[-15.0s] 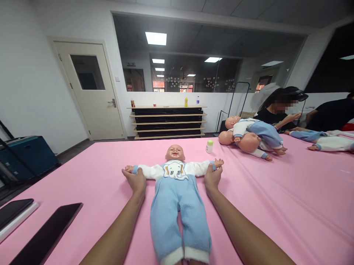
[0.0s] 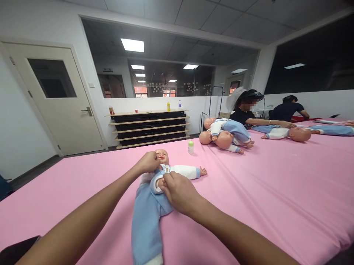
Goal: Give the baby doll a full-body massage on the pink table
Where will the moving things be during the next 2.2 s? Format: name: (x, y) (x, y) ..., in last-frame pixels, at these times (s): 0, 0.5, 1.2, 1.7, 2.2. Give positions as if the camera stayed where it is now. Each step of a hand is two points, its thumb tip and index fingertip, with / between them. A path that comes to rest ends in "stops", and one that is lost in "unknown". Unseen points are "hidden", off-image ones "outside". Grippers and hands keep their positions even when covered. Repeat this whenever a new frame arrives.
baby doll in blue and white outfit: (155, 191) (157, 194) (159, 197) stops

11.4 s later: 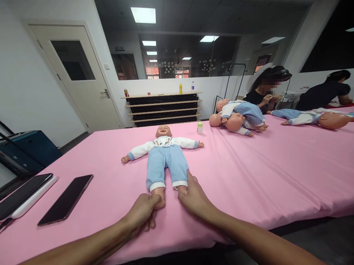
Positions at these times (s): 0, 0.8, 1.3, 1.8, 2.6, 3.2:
left hand: (161, 197)/(158, 210) (156, 202)/(149, 207) (160, 158)/(159, 152) (167, 159)/(164, 149) (166, 156)/(166, 147) (166, 157)/(167, 148)

